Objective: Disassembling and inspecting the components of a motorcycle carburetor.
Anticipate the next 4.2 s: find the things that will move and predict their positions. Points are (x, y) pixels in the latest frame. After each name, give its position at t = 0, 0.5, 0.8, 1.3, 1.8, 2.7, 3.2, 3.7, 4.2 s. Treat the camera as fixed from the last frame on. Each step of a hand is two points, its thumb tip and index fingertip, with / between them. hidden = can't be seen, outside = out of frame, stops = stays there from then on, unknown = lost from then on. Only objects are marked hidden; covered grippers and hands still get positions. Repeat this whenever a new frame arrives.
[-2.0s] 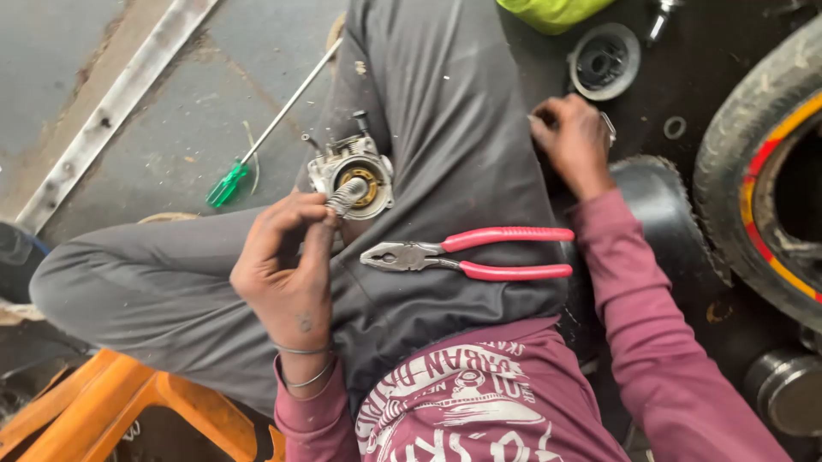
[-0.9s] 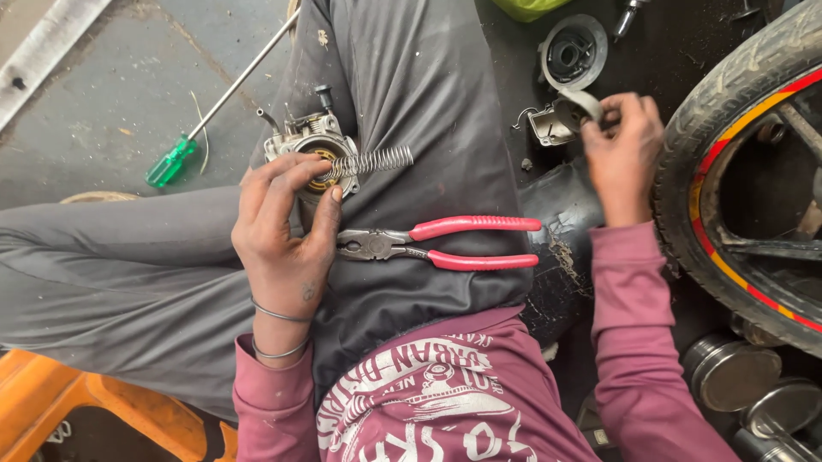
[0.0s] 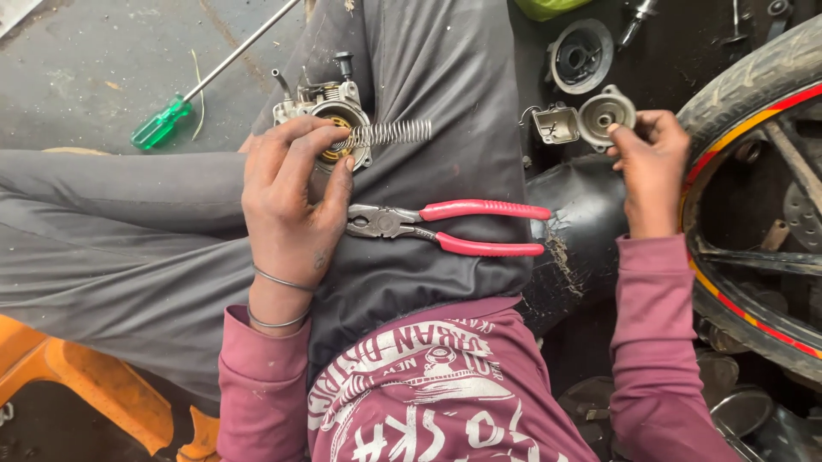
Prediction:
metal carburetor body: (325, 126) (295, 129) (300, 150) (328, 150) (342, 151) (268, 164) (296, 170) (304, 161) (323, 142)
round metal carburetor cap: (606, 118) (577, 107) (523, 111) hidden hidden (402, 129) (378, 147) (313, 161) (309, 162)
long coil spring: (388, 132) (378, 143) hidden hidden hidden (364, 153) (328, 167) hidden hidden
left hand: (345, 160)/(337, 132) (375, 169)/(356, 124) (398, 184)/(401, 150) unknown
right hand: (614, 127)/(625, 118) (596, 122)/(578, 101) (417, 158)/(422, 135) unknown

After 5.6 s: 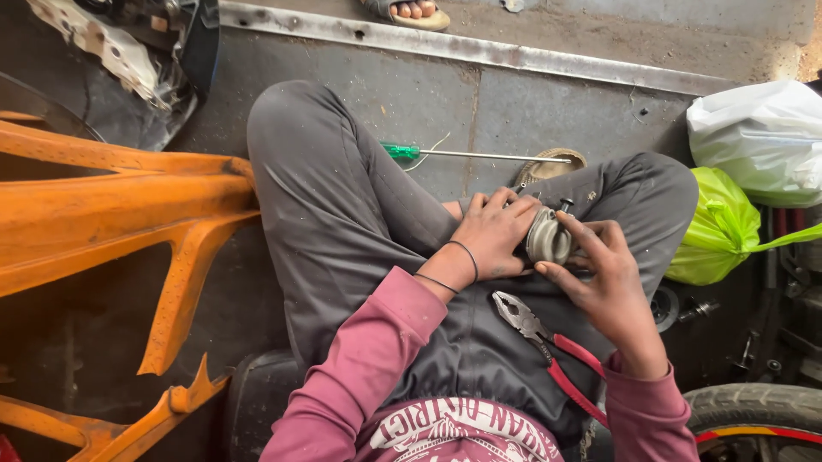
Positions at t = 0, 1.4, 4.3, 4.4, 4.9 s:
metal carburetor body: (532, 231) (539, 232) (527, 254) (528, 234) (538, 225)
round metal carburetor cap: (550, 239) (567, 228) (561, 268) (590, 255) (602, 246)
long coil spring: hidden (544, 233) hidden hidden (580, 243)
left hand: (522, 264)/(537, 212) (520, 262)/(532, 211) (545, 281)/(546, 259) (558, 262)/(559, 234) (577, 257)/(578, 230)
right hand: (539, 272)/(555, 216) (555, 245)/(583, 207) (578, 277)/(579, 250) (613, 258)/(598, 228) (624, 258)/(628, 221)

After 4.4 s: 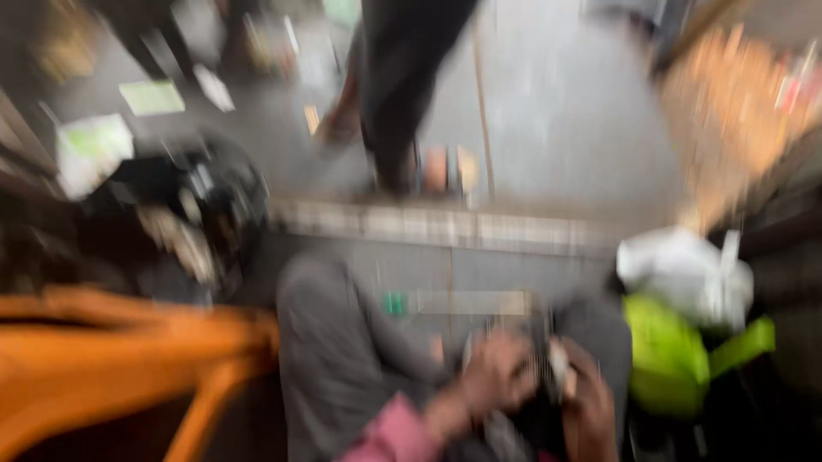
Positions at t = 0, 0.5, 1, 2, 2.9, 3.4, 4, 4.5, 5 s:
metal carburetor body: (501, 353) (503, 343) (498, 352) (476, 356) (487, 351) (493, 345) (494, 344) (495, 346) (499, 349)
round metal carburetor cap: (557, 368) (557, 357) (513, 358) (483, 356) (491, 355) (498, 350) stops
left hand: (531, 377)/(527, 351) (538, 368)/(534, 344) (501, 386)/(497, 329) (483, 391)/(488, 341) (495, 369)/(489, 337) (501, 356)/(486, 329) (498, 352)/(491, 330) (498, 352)/(494, 333) (506, 349)/(498, 331)
right hand: (575, 369)/(560, 343) (574, 365)/(573, 333) (511, 383)/(522, 342) (494, 385)/(487, 330) (499, 363)/(498, 335) (491, 374)/(511, 329) (488, 377)/(510, 330) (489, 378)/(509, 330) (498, 376)/(521, 330)

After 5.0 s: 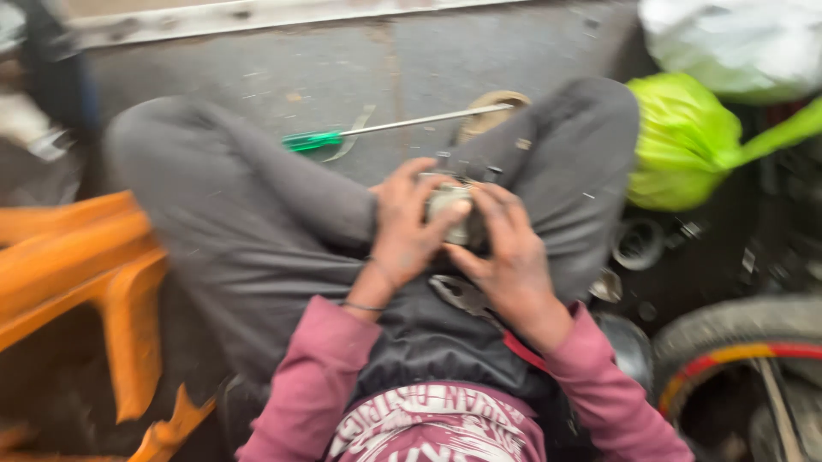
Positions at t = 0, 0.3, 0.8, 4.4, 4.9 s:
metal carburetor body: (452, 209) (459, 208) (479, 216) hidden hidden
left hand: (460, 209)/(450, 185) (466, 226)/(459, 189) (476, 221)/(471, 198) unknown
right hand: (452, 246)/(474, 185) (468, 253)/(492, 193) (697, 280)/(700, 276) unknown

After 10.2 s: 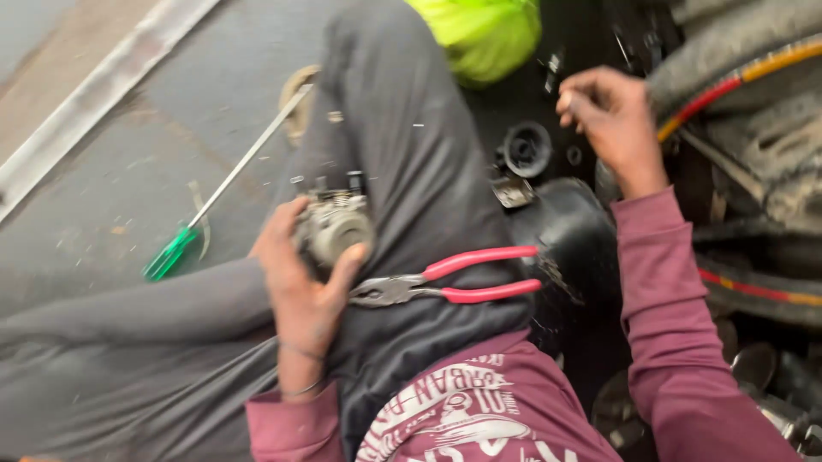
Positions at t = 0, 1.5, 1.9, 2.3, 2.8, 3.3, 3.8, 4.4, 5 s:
metal carburetor body: (337, 222) (326, 223) (301, 214) (311, 201) (309, 209) (310, 213) (308, 214) (306, 212) (288, 226)
round metal carburetor cap: (342, 237) (317, 229) (279, 210) (294, 188) (297, 180) (302, 187) (300, 193) (293, 191) (277, 205)
red-handled pliers: (437, 282) (437, 282) (437, 282) (437, 282) (437, 282) (437, 282) (437, 282) (405, 212) hidden
round dark ribbed cup: (527, 149) (531, 154) (524, 159) (495, 186) (430, 244) hidden hidden hidden hidden
small metal screw: hidden (291, 201) (255, 180) (272, 162) hidden hidden hidden hidden hidden
small metal screw: hidden hidden hidden hidden (296, 219) (295, 235) (316, 216) (309, 214) hidden
left hand: (363, 251)/(307, 203) (309, 216)/(294, 184) (261, 195)/(266, 167) (282, 175)/(277, 158) (270, 165)/(282, 152) (271, 165)/(280, 156) (266, 172)/(277, 161) (258, 177)/(278, 166) (238, 191)/(241, 163)
right hand: (568, 94)/(564, 91) (536, 176)/(521, 162) (526, 179)/(517, 174) (431, 194)/(428, 189) (298, 226)/(298, 213) (305, 243)/(300, 235) (347, 262)/(359, 259) (456, 238)/(445, 222) (288, 273)/(255, 278)

